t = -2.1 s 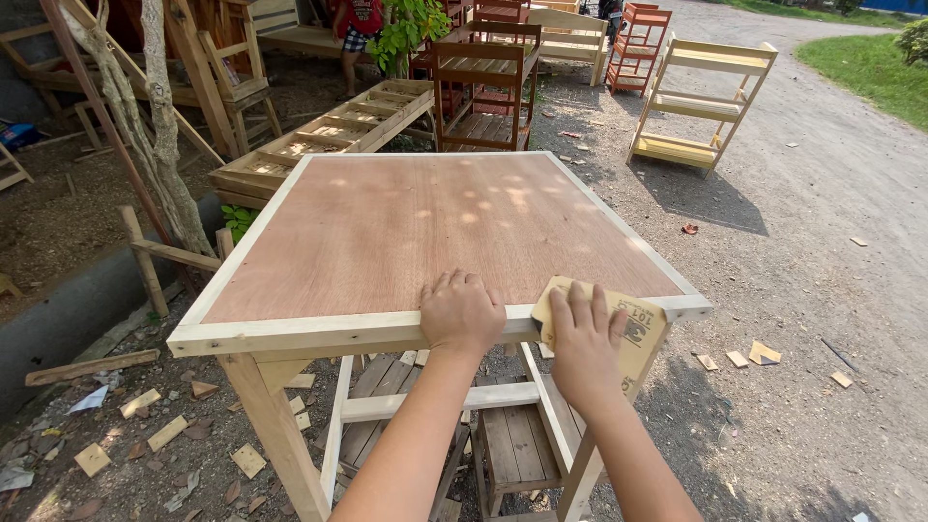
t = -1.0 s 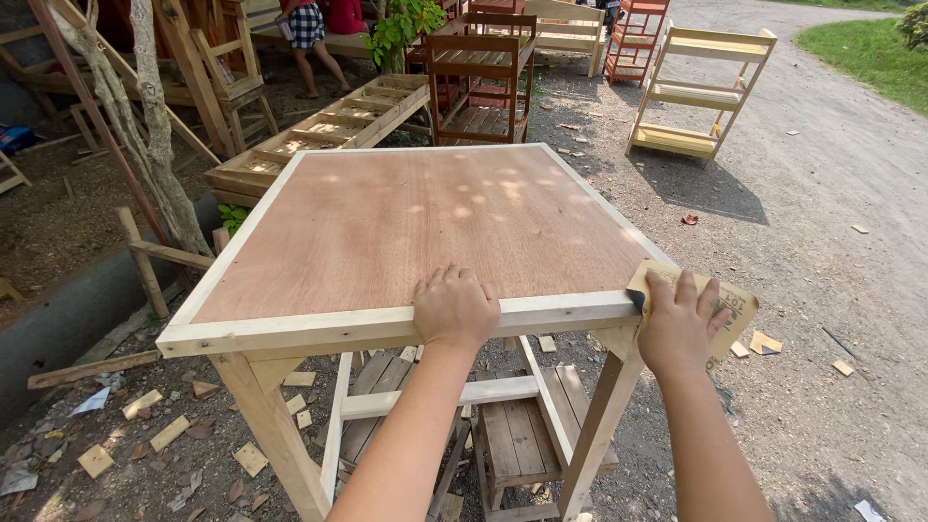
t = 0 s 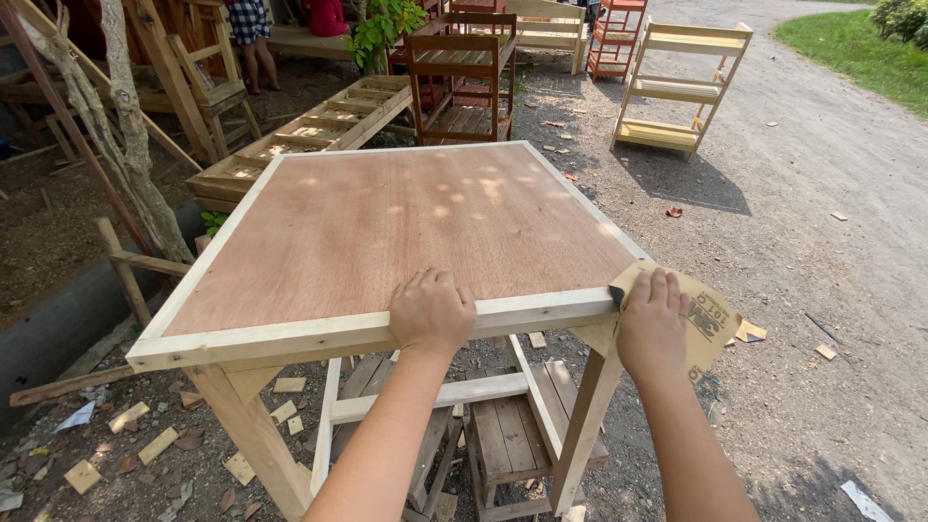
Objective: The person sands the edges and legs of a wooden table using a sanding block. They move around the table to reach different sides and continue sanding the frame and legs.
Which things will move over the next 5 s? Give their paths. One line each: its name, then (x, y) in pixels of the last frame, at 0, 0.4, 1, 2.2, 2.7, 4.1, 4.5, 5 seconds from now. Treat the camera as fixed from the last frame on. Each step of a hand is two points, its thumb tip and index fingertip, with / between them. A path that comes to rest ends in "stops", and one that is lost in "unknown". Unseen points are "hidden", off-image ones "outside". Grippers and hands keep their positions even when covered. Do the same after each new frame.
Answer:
tan sandpaper sheet: (679, 316) (620, 313) (672, 300) (548, 306) (547, 301) (551, 317) (597, 332) (623, 328)
wooden table with plywood top: (402, 249) (402, 247) (404, 246) (402, 257) (403, 260) (381, 264) (396, 271) (399, 273)
left hand: (454, 281)/(445, 279) (456, 285)/(447, 285) (460, 280)/(449, 278) (458, 288)/(448, 286) (467, 292)/(458, 290) (434, 291)/(427, 299) (461, 297)/(456, 283) (475, 298)/(471, 268)
right hand: (628, 303)/(644, 268) (577, 323)/(585, 275) (626, 304)/(655, 257) (507, 327)/(522, 279) (507, 325)/(514, 276) (509, 344)/(522, 290) (553, 336)/(565, 293) (601, 332)/(603, 286)

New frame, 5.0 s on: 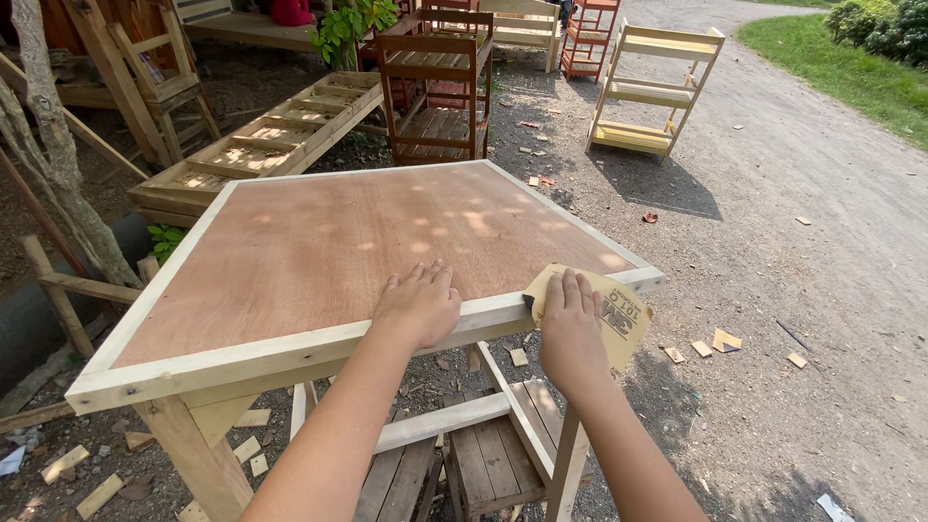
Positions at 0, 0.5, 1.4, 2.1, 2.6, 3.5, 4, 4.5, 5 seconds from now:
tan sandpaper sheet: (592, 315) (605, 312) (615, 297) (547, 315) (560, 317) (625, 313) (668, 290) (674, 300) (622, 284)
left hand: (450, 290)/(445, 261) (453, 292)/(446, 265) (448, 291)/(442, 264) (448, 297)/(439, 287) (461, 295)/(449, 268) (461, 299)/(450, 275) (464, 297)/(452, 272) (462, 295)/(450, 270) (466, 294)/(458, 274)
right hand: (571, 319)/(572, 275) (586, 319)/(582, 273) (574, 325)/(609, 272) (519, 310)/(578, 301) (539, 304)/(594, 303) (627, 301)/(626, 289) (671, 296)/(652, 304) (668, 297)/(651, 295) (596, 276)/(646, 257)

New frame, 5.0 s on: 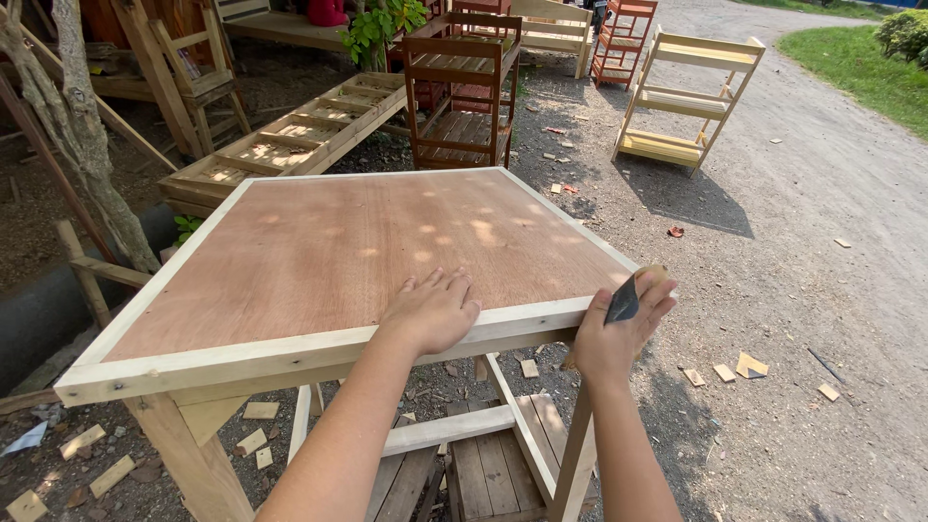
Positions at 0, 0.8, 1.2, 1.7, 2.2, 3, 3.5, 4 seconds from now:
tan sandpaper sheet: (631, 299) (587, 328) (649, 316) (646, 314) (654, 308) (545, 318) (536, 325) (547, 321)
left hand: (473, 301)/(467, 281) (476, 290)/(475, 271) (486, 287)/(481, 265) (486, 288)/(477, 269) (483, 276)/(481, 272) (484, 280)/(481, 264) (492, 285)/(486, 268) (512, 291)/(515, 272)
right hand: (604, 289)/(656, 272) (544, 339)/(522, 298) (602, 318)/(590, 277) (602, 315)/(598, 281) (627, 317)/(629, 272) (498, 346)/(506, 293) (493, 358)/(520, 302) (510, 355)/(532, 301)

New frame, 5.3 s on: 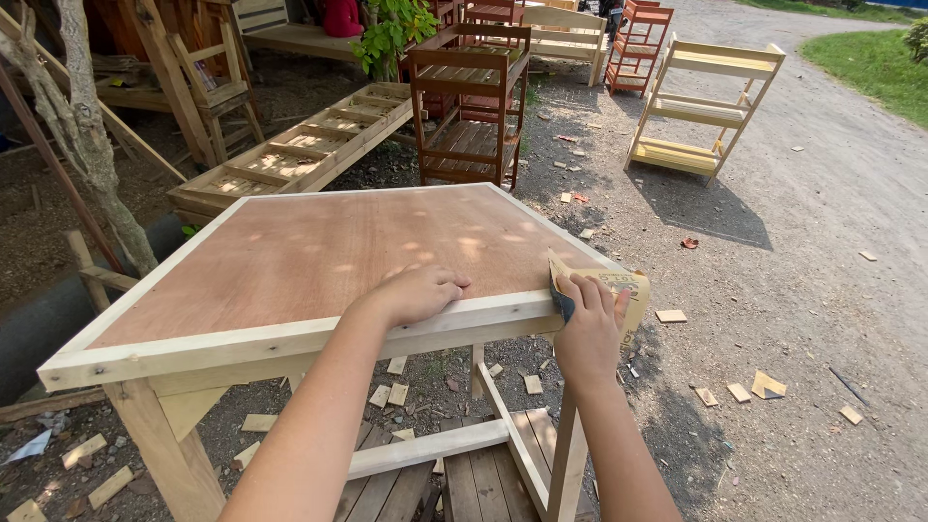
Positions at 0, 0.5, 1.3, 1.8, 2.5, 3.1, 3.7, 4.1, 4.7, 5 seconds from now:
tan sandpaper sheet: (597, 297) (614, 354) (591, 366) (628, 378) (620, 366) (617, 391) (605, 353) (600, 356) (596, 358) (610, 376)
wooden table with plywood top: (360, 276) (370, 275) (375, 287) (375, 288) (377, 283) (375, 280) (371, 281) stops
left hand: (458, 291)/(467, 284) (504, 291)/(499, 270) (541, 347)/(529, 285) (494, 363)/(536, 288) (500, 327)/(524, 281) (499, 320)/(520, 285) stops
right hand: (574, 318)/(566, 279) (581, 363)/(625, 331) (582, 360)/(612, 339) (610, 362)/(650, 345) (598, 387)/(619, 358) (591, 389)/(612, 358) (562, 380)/(573, 345) (566, 395)/(554, 351) stops

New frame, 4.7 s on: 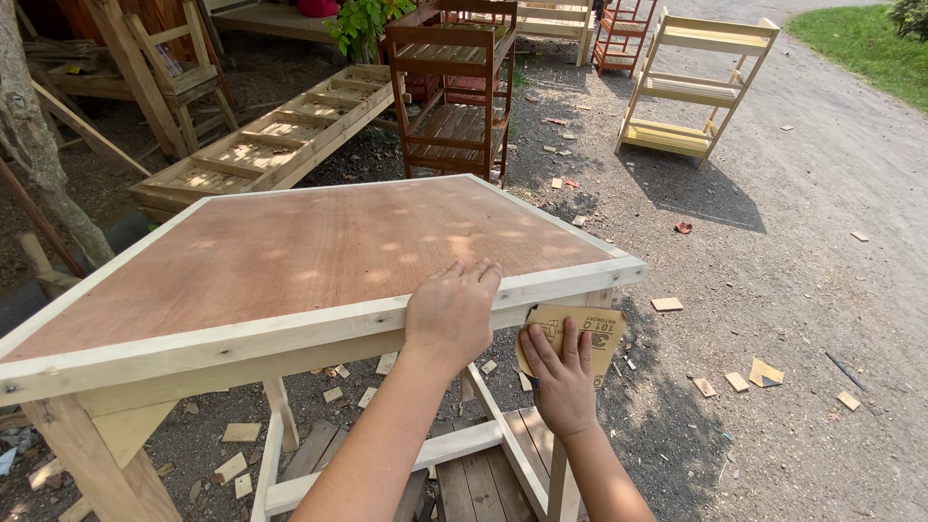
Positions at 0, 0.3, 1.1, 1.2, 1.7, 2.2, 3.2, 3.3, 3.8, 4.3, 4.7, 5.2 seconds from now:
tan sandpaper sheet: (574, 339) (587, 356) (602, 341) (579, 331) (553, 346) (614, 333) (575, 329) (598, 327) (595, 344) (591, 354) (583, 348) (593, 323)
right hand: (548, 375)/(527, 333) (546, 372)/(528, 333) (567, 354)/(592, 321) (539, 339)/(568, 309) (537, 319)/(571, 294) (581, 308)/(618, 298) (555, 309)/(596, 289) (572, 310)/(610, 296) (577, 331)/(609, 307) (558, 344)/(585, 316) (542, 346)/(568, 314) (564, 345)/(594, 317)

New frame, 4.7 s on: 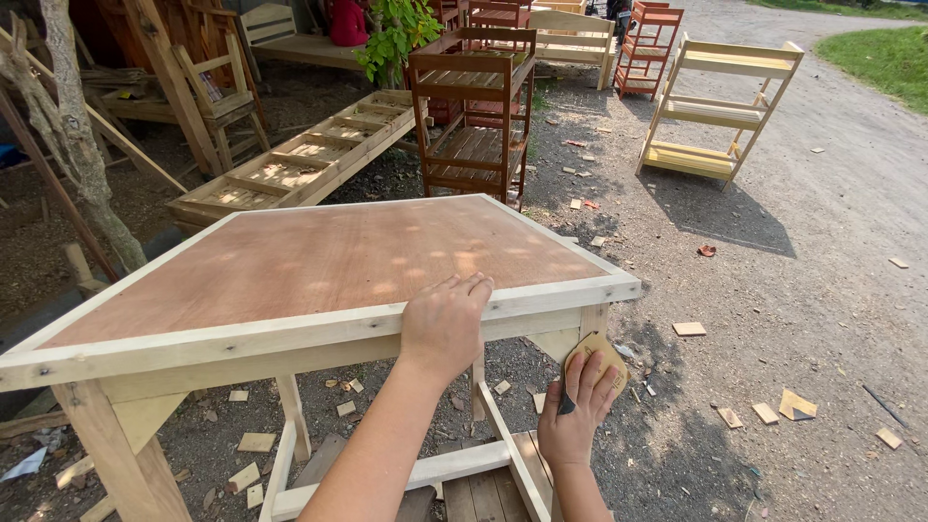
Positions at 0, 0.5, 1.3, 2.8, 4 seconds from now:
tan sandpaper sheet: (592, 370) (602, 346) (633, 386) (557, 355) (572, 285)
wooden table with plywood top: (345, 278) (356, 273) (382, 297) (347, 310) (347, 310)
left hand: (467, 313)/(485, 282) (472, 318)/(492, 286) (502, 354)/(523, 321) (447, 334)/(428, 300) (431, 247)/(411, 208)
right hand: (550, 367)/(577, 336) (572, 366)/(603, 339) (600, 394)/(638, 371) (517, 392)/(494, 361) (507, 324)/(503, 280)

